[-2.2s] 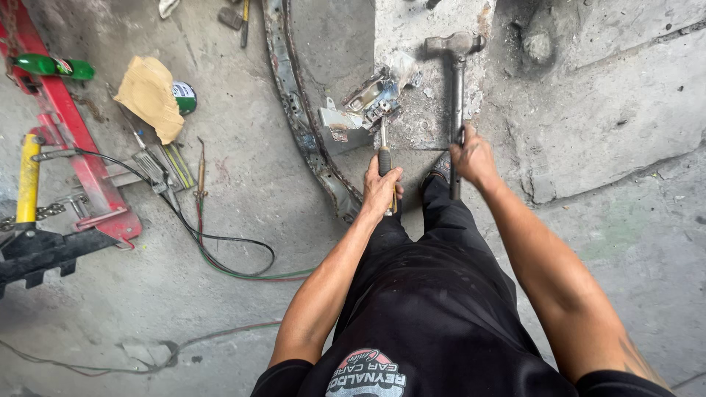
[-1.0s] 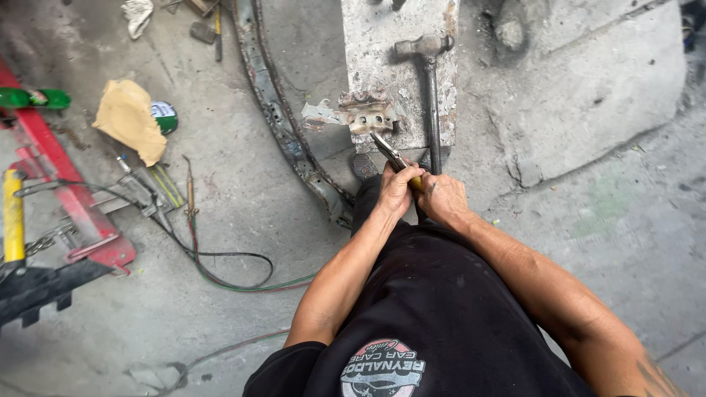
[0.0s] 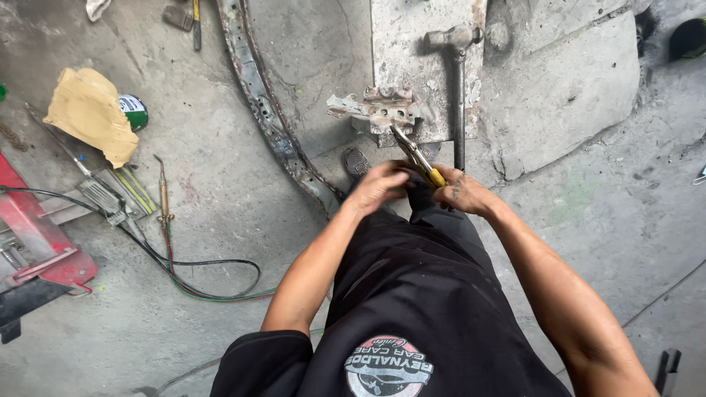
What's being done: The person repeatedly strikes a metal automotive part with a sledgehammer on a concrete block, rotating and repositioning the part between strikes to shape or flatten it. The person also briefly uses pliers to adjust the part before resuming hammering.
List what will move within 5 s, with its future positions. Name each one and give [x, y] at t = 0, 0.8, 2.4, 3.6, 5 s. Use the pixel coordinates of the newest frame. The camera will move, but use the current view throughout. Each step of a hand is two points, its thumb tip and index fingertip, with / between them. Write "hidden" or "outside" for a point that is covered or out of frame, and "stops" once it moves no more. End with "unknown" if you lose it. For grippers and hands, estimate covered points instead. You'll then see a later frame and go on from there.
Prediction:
ball-peen hammer: [458, 75] [458, 75] [458, 75] [458, 75] [441, 108]
bent sheet-metal car bracket: [384, 111] [424, 81] [390, 92] [392, 96] [390, 100]
yellow-handled locking pliers: [418, 160] [459, 158] hidden [469, 35] [469, 35]
left hand: [413, 173]/[416, 157] [418, 68]/[407, 58] [384, 87]/[352, 69] [384, 89]/[359, 64] [381, 88]/[366, 80]
right hand: [437, 196]/[427, 166] [523, 160]/[481, 167] unknown

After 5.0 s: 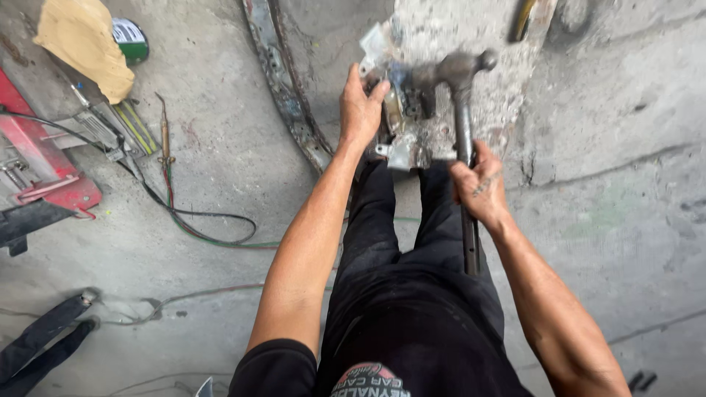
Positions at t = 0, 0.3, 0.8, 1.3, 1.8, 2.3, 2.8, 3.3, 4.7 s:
ball-peen hammer: [462, 117] [460, 126] [458, 118] [454, 162] [454, 158] [485, 164] [473, 161] [466, 148] [454, 149]
bent sheet-metal car bracket: [397, 99] [400, 99] [397, 98] [389, 123] [384, 125] [398, 106] [401, 109] [400, 114] [397, 108]
left hand: [387, 82]/[371, 68] [390, 82]/[374, 72] [384, 81]/[373, 77] [368, 113]/[374, 118] [360, 116]/[369, 123] [385, 88]/[373, 71] [392, 92]/[379, 65] [396, 91]/[379, 78] [398, 92]/[382, 89]
right hand: [460, 167]/[463, 157] [459, 172]/[462, 158] [455, 170]/[457, 159] [445, 201]/[447, 191] [438, 199]/[447, 187] [468, 206]/[486, 193] [460, 202]/[470, 209] [457, 187]/[470, 192] [470, 176]/[483, 175]

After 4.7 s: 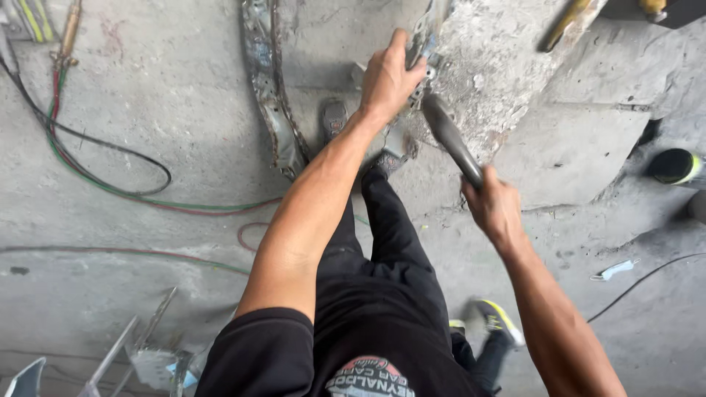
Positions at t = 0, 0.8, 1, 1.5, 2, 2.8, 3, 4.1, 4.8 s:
ball-peen hammer: [455, 143] [482, 145] [567, 241] [508, 170] [555, 143] [465, 114] [504, 129] [455, 145] [474, 148]
right hand: [468, 175]/[482, 178] [486, 182]/[500, 193] [500, 204]/[509, 206] [493, 194]/[500, 200] [516, 190]/[526, 198] [476, 160]/[493, 170] [491, 170]/[508, 178] [465, 177]/[480, 183] [469, 185]/[484, 191]

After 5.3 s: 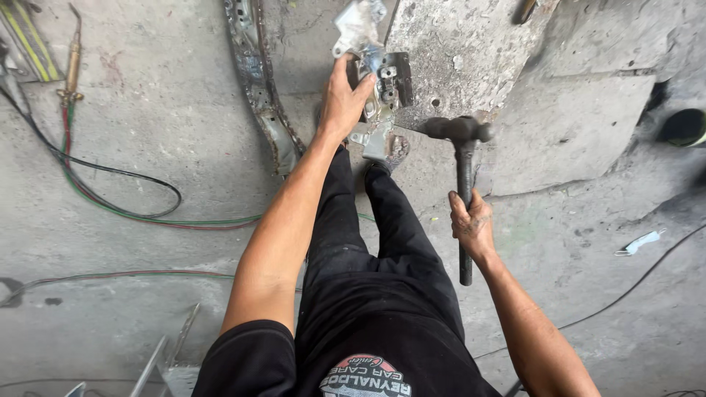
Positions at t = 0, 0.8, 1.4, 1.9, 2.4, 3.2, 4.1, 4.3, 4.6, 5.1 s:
ball-peen hammer: [464, 163] [459, 90] [488, 110] stops
bent sheet-metal car bracket: [381, 82] [375, 102] [441, 132] [437, 162] [423, 170] [398, 205] [426, 230] [426, 237] [427, 239] [407, 197]
left hand: [378, 72]/[357, 46] [358, 104]/[352, 86] [428, 131]/[416, 100] [434, 168]/[409, 119] [413, 163]/[394, 129] [380, 215]/[346, 209] [411, 226]/[433, 201] [414, 225]/[440, 198] [416, 222]/[441, 199] [367, 218]/[356, 203]
right hand: [453, 192]/[459, 207] [448, 149]/[449, 132] [500, 170]/[429, 166] [484, 236]/[427, 197] [465, 229]/[411, 196] [449, 235]/[398, 231] [461, 264]/[406, 254] [465, 263]/[413, 259] [463, 264]/[415, 263] [457, 233]/[413, 226]

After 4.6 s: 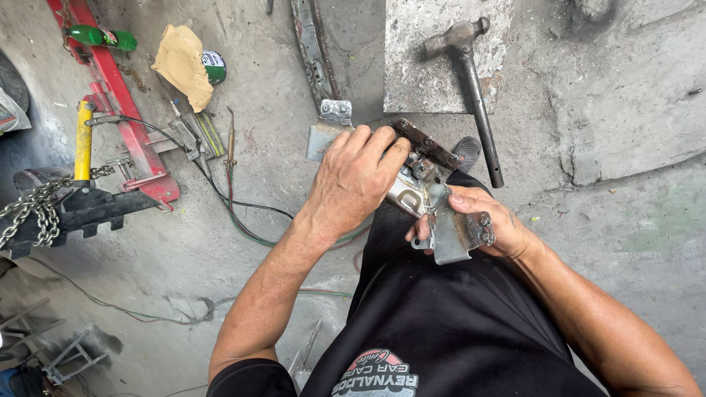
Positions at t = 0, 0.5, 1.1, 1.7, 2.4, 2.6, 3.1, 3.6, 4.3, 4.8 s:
ball-peen hammer: [471, 75] [471, 75] [471, 75] [458, 75] [432, 98] [432, 89] [443, 100] [455, 102] stops
bent sheet-metal car bracket: [410, 179] [406, 157] [407, 116] [422, 105] [425, 99] [429, 94] [428, 96] [428, 94] [427, 99] [426, 100]
left hand: [391, 163]/[403, 140] [364, 172]/[354, 162] [406, 124]/[395, 114] [420, 111]/[399, 96] [427, 108]/[410, 99] [427, 107]/[411, 100] [425, 105]/[410, 96] [426, 103]/[409, 93] [424, 104]/[412, 99] [422, 105]/[409, 99]
right hand: [452, 197]/[419, 208] [455, 178]/[423, 183] [504, 103]/[512, 94] [492, 110]/[495, 103] [484, 125]/[484, 112] [484, 126]/[489, 105] [485, 131]/[491, 115] [490, 136]/[498, 121] [484, 137]/[488, 137] [472, 137]/[477, 136]

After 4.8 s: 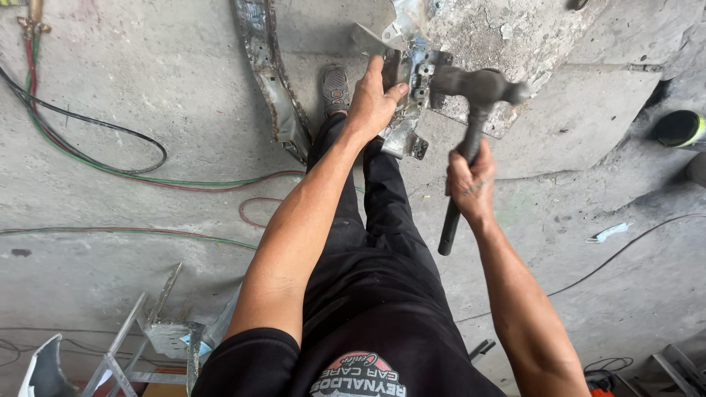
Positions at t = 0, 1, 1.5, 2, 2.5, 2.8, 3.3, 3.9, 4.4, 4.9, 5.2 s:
ball-peen hammer: [475, 124] [466, 124] [447, 122] [466, 124] [509, 83] stops
bent sheet-metal car bracket: [414, 79] [408, 72] [404, 75] [409, 75] [404, 91] [412, 129] [429, 178] [457, 215] [465, 205] [464, 208] [457, 207]
left hand: [407, 84]/[393, 68] [403, 81]/[386, 60] [403, 84]/[388, 64] [404, 83]/[390, 66] [397, 102]/[388, 93] [399, 140]/[393, 123] [420, 194]/[413, 171] [444, 232]/[439, 193] [452, 237]/[442, 195] [464, 246]/[447, 198] [453, 251]/[437, 197]
right hand: [455, 149]/[460, 151] [448, 150]/[451, 153] [447, 156]/[458, 152] [453, 151]/[465, 153] [496, 113]/[510, 97] [423, 165]/[443, 113] [443, 212]/[461, 163] [462, 242]/[493, 196] [488, 245]/[475, 208] [487, 234]/[473, 215] [480, 232]/[465, 216]

